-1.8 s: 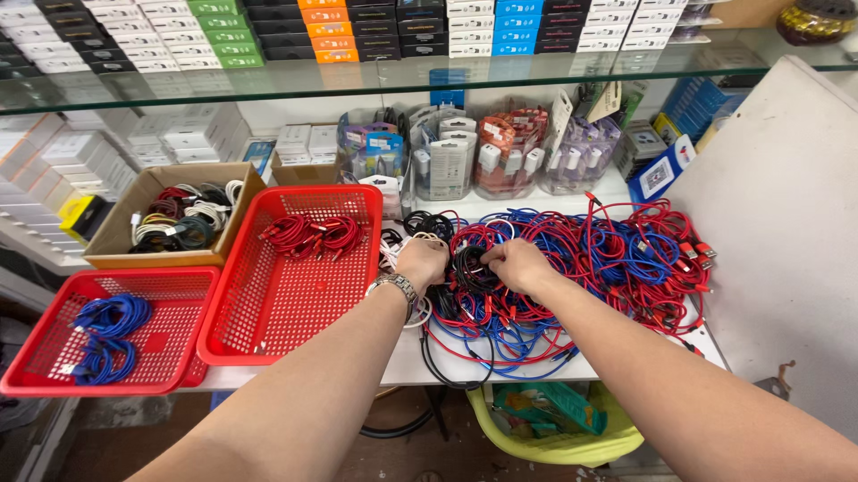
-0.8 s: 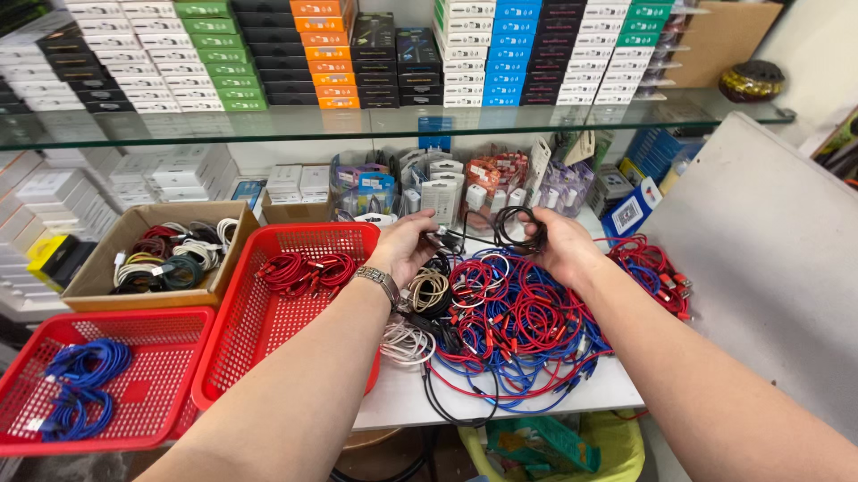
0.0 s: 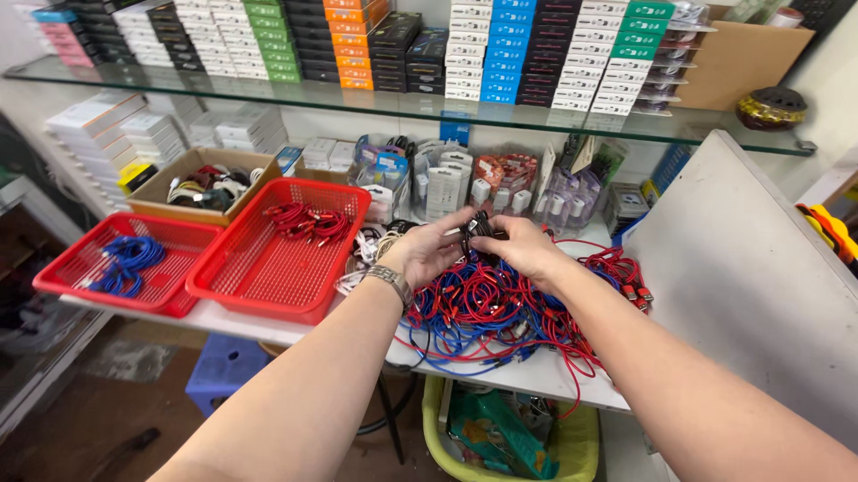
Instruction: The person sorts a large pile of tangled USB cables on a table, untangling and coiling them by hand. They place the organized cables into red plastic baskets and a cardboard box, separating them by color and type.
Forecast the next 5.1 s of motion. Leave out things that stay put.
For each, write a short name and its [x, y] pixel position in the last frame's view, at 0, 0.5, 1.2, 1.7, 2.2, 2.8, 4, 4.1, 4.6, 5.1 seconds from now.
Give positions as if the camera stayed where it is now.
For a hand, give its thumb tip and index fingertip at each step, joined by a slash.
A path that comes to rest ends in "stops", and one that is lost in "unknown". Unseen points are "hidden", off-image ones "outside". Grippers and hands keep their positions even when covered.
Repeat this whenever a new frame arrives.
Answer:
black USB cable: [475, 234] [469, 244] [457, 270] [455, 260] [454, 271] [455, 287] [443, 258] [446, 254] [393, 276] [401, 277]
left hand: [464, 215]/[471, 220] [433, 235]/[438, 232] [418, 244]/[419, 253] [447, 249]/[454, 247] [451, 254]/[468, 272] [472, 256]/[463, 269] [438, 247]/[456, 239] [441, 259]/[451, 234] [352, 277]/[354, 270] [400, 244]/[395, 254]
right hand: [474, 242]/[474, 239] [479, 247]/[471, 248] [488, 255]/[486, 256] [488, 255]/[472, 242] [513, 254]/[486, 244] [503, 278]/[508, 290] [457, 247]/[463, 251] [458, 244]/[457, 244] [600, 211]/[593, 205] [483, 270]/[489, 265]

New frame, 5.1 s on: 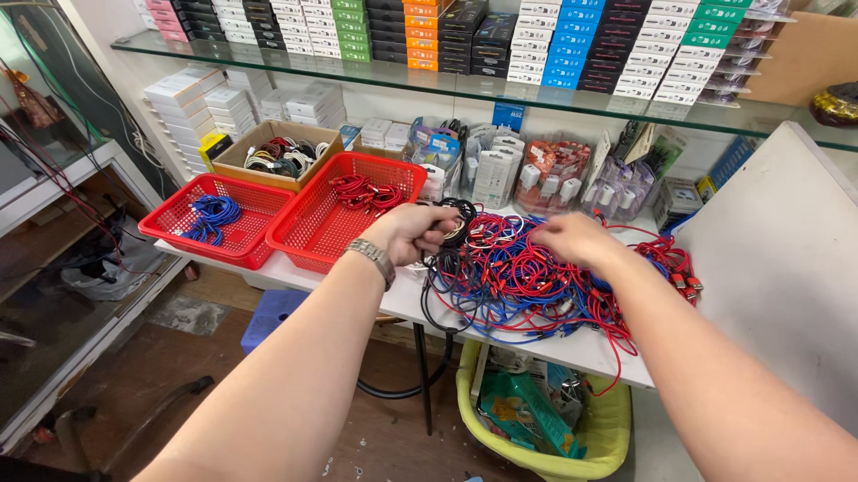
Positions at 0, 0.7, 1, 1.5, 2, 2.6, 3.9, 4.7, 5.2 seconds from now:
black USB cable: [450, 241] [429, 272] [411, 284] [434, 288] [426, 295] [421, 322] [414, 339] [419, 291] [424, 302]
left hand: [453, 209]/[448, 218] [396, 296]/[387, 309] [408, 250]/[392, 280] [422, 241]/[417, 257] [406, 351]/[394, 357] [396, 302]/[383, 321] [420, 309]/[421, 318] [458, 239]/[456, 260] [433, 286]/[423, 302]
right hand: [530, 240]/[534, 238] [549, 215]/[568, 217] [541, 219]/[548, 245] [515, 266]/[523, 282] [487, 181]/[500, 218] [501, 256]/[504, 277] [430, 313]/[422, 313] [466, 244]/[449, 242] [553, 236]/[545, 255]

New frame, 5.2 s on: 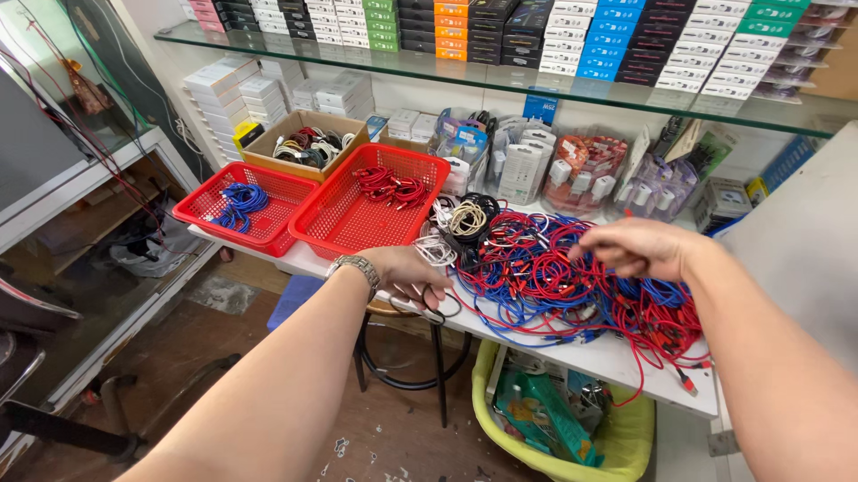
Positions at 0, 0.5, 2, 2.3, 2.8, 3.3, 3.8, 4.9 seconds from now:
black USB cable: [440, 300] [455, 322] [446, 287] [464, 315] [456, 266] [445, 301] [419, 293] [435, 210]
left hand: [450, 284]/[439, 300] [501, 282]/[491, 303] [462, 265]/[470, 286] [474, 281]/[486, 295] [439, 222]/[449, 229] [443, 231]/[446, 248] [457, 236]/[449, 259] [383, 222]/[387, 241]
right hand: [576, 239]/[567, 257] [547, 246]/[547, 252] [511, 241]/[501, 256] [520, 242]/[523, 249] [493, 266]/[483, 260] [519, 259]/[510, 279] [493, 238]/[484, 248] [554, 179]/[549, 182]

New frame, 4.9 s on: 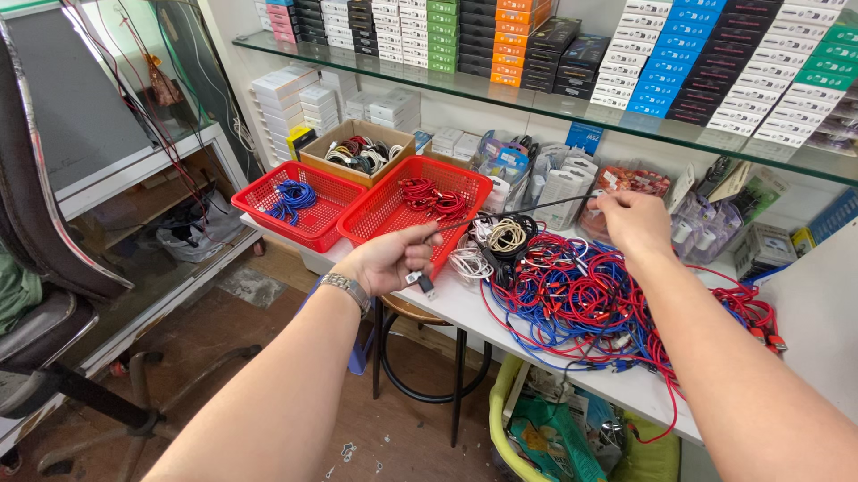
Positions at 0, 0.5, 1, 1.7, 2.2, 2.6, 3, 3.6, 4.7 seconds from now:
black USB cable: [483, 218] [452, 252] [475, 215] [481, 238] [473, 242] [470, 248] [460, 251] [492, 239] [497, 244]
left hand: [434, 224]/[436, 241] [397, 175]/[413, 166] [449, 212]/[460, 223] [461, 193]/[490, 196] [456, 196]/[470, 197] [457, 207]/[465, 213] [444, 191]/[453, 189] [495, 206]/[509, 225] [503, 222]/[508, 258]
right hand: [601, 202]/[595, 204] [497, 303]/[498, 306] [509, 209]/[498, 218] [488, 260]/[477, 277] [471, 264]/[467, 279] [488, 257]/[492, 275] [484, 271]/[472, 288] [529, 219]/[533, 226] [546, 221]/[531, 215]

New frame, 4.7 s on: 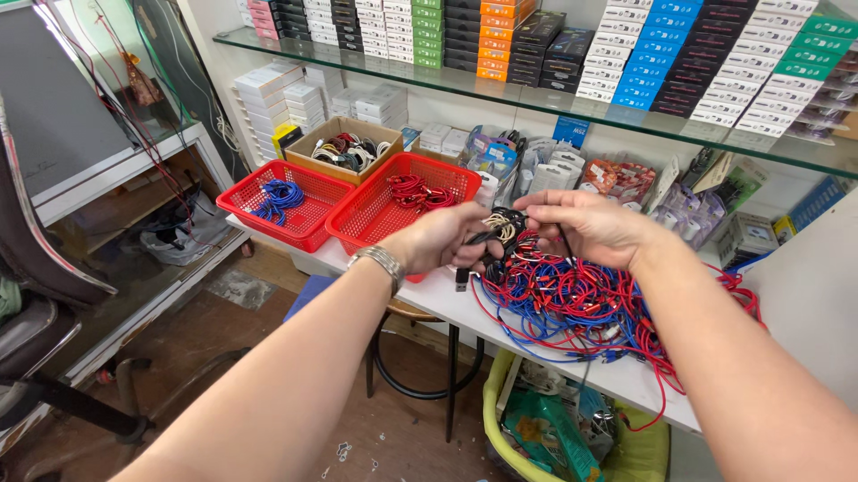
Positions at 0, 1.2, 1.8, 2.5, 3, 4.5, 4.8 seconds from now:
black USB cable: [485, 238] [488, 222] [484, 251] [521, 243] [528, 252] [487, 203] [475, 230]
left hand: [491, 216]/[497, 252] [483, 182]/[506, 207] [489, 246]/[481, 251] [512, 212]/[524, 216] [528, 220]/[544, 229] [470, 174]/[486, 179] [482, 198]/[495, 206]
right hand: [534, 213]/[518, 208] [531, 214]/[526, 219] [497, 266]/[482, 274] [545, 263]/[530, 269] [531, 270]/[515, 282] [554, 297]/[547, 299] [477, 303]/[466, 319]

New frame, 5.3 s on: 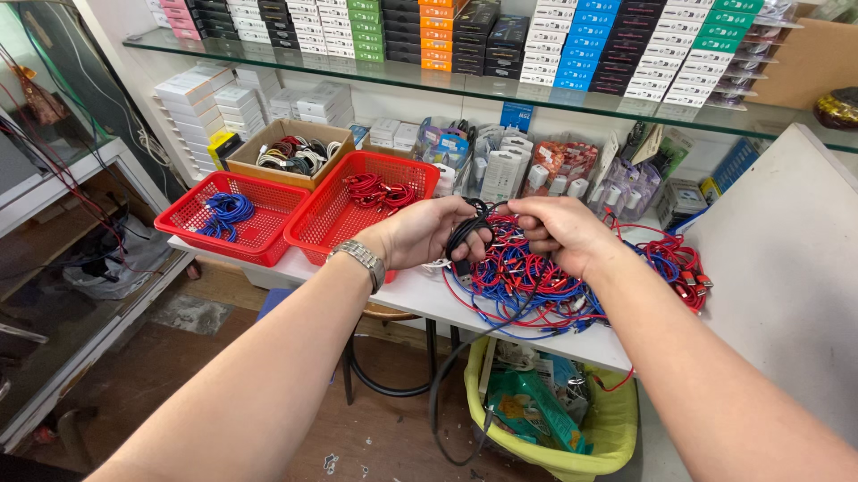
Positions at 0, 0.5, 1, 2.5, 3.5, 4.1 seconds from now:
black USB cable: [466, 233] [450, 216] [447, 241] [468, 193] [444, 239] [435, 238]
left hand: [469, 207]/[483, 235] [450, 180]/[463, 181] [445, 210]/[452, 243] [447, 159]/[461, 169] [437, 208]/[449, 210] [424, 216]/[429, 225]
right hand: [517, 204]/[504, 213] [456, 268]/[441, 283] [518, 217]/[507, 227] [495, 226]/[482, 228] [462, 221]/[445, 220] [448, 220]/[432, 215]

